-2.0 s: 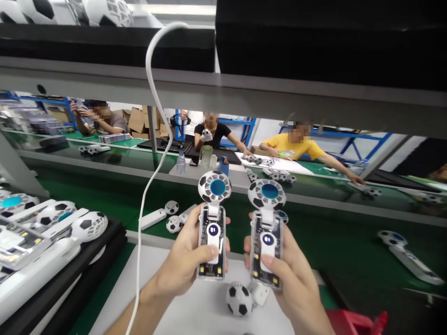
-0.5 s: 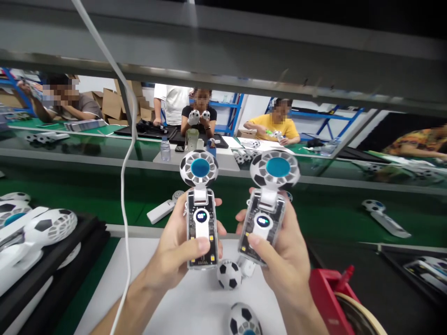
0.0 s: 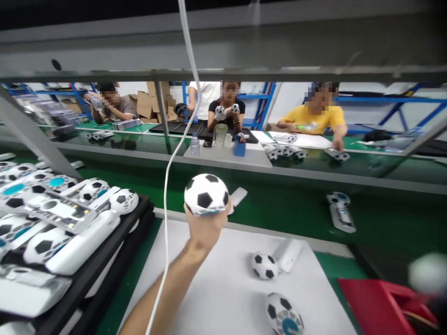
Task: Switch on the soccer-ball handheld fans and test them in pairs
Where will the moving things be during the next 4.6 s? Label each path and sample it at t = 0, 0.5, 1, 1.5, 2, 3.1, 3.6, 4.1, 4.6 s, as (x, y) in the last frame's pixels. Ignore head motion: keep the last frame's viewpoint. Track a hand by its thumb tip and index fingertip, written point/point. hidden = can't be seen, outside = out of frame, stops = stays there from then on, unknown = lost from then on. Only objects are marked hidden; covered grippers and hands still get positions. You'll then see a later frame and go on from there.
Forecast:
soccer-ball handheld fan: (207, 200) (195, 196) (187, 190) (209, 199) (227, 189) (277, 201) stops
soccer-ball handheld fan: (349, 206) (374, 212) (276, 191) (301, 207) stops
soccer-ball handheld fan: (218, 191) (218, 191) (218, 191) (218, 191) (218, 191) (269, 205) (270, 205) (295, 211) (289, 197)
soccer-ball handheld fan: (237, 197) (237, 197) (237, 197) (237, 197) (237, 197) (310, 199) (310, 200) (339, 201) (339, 208)
left hand: (233, 196)/(221, 196) (211, 187)/(201, 190) (208, 190)/(198, 189) (229, 197)/(225, 202) (234, 188)/(226, 184) (250, 209)/(247, 197) (266, 200)/(263, 199) (261, 208)/(252, 188) (259, 210)/(251, 185)

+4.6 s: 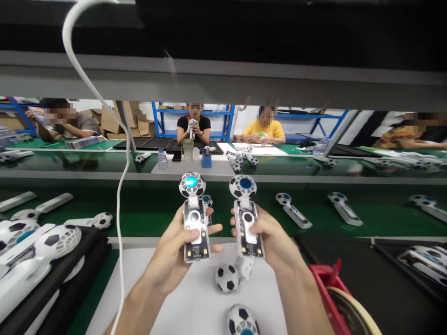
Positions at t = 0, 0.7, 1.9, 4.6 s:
soccer-ball handheld fan: (195, 218) (190, 220) (190, 214) (178, 207)
soccer-ball handheld fan: (247, 217) (239, 217) (200, 214) (237, 207)
left hand: (201, 225)/(198, 201) (197, 233)/(202, 209) (202, 241)/(195, 202) (196, 202)/(190, 202)
right hand: (245, 223)/(239, 207) (262, 232)/(238, 205) (227, 244)/(222, 200) (232, 200)/(234, 201)

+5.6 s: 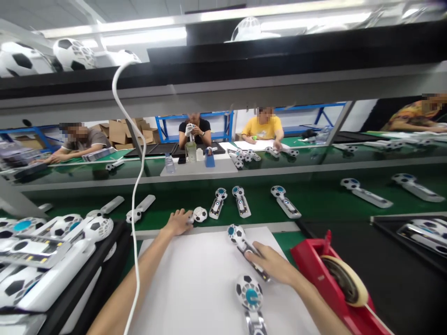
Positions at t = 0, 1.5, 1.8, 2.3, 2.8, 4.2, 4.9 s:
soccer-ball handheld fan: (193, 216) (180, 190) (191, 189) (190, 188) (186, 186) hidden (146, 185)
soccer-ball handheld fan: (247, 250) (186, 164) (183, 158) (187, 166) (195, 174) hidden (217, 188)
left hand: (193, 221)/(191, 214) (191, 218)/(202, 193) (209, 219)/(208, 198) (208, 224)/(208, 195) (205, 215)/(207, 195) unknown
right hand: (247, 250)/(254, 257) (231, 207)/(227, 191) (229, 209)/(228, 189) (227, 208)/(229, 187) (229, 203)/(231, 185) unknown

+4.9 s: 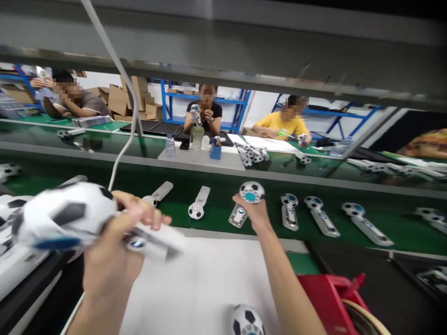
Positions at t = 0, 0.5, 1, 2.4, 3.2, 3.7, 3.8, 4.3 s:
soccer-ball handheld fan: (98, 225) (172, 201) (276, 211) stops
soccer-ball handheld fan: (245, 203) (303, 228) stops
soccer-ball handheld fan: (158, 195) (158, 195) (170, 194) (169, 194) (193, 212) (181, 227) (187, 223) (201, 220)
soccer-ball handheld fan: (200, 202) (207, 204) (229, 210) (261, 209) (288, 221) hidden (267, 223) (248, 219)
left hand: (145, 205)/(133, 212) (189, 201)/(179, 195) (179, 204)/(178, 196) (177, 200)/(174, 198) (202, 225)/(205, 201) (186, 237)/(203, 214) (197, 242)/(208, 214) (220, 252)/(215, 210)
right hand: (235, 193)/(238, 195) (201, 211)/(204, 202) (225, 202)/(228, 195) (249, 207)/(245, 187) (256, 217)/(243, 196) (262, 227)/(239, 207) (253, 230)/(239, 202) (243, 236)/(247, 191)

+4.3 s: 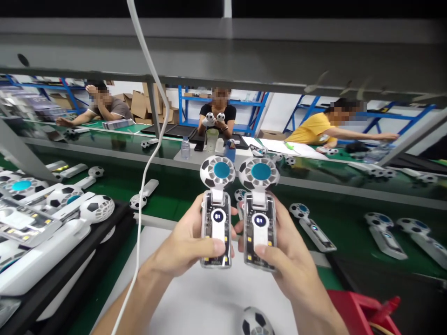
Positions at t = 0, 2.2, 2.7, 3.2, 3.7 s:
soccer-ball handheld fan: (217, 212) (159, 206) (181, 205) (190, 208) (196, 222)
soccer-ball handheld fan: (259, 214) (263, 202) (251, 210) stops
left hand: (231, 244)/(228, 208) (181, 196)/(173, 200) (201, 199)/(195, 201) (206, 201)/(199, 205) (215, 206)/(209, 208)
right hand: (254, 234)/(260, 193) (247, 197)/(248, 194) (218, 205)/(219, 199) (198, 238)/(193, 224) (207, 258)/(200, 238)

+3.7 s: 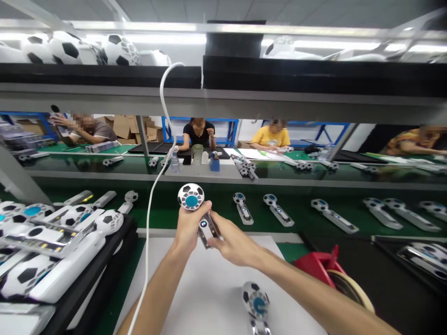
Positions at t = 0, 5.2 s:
soccer-ball handheld fan: (199, 214) (264, 208)
left hand: (211, 200)/(206, 204) (213, 206)/(202, 186)

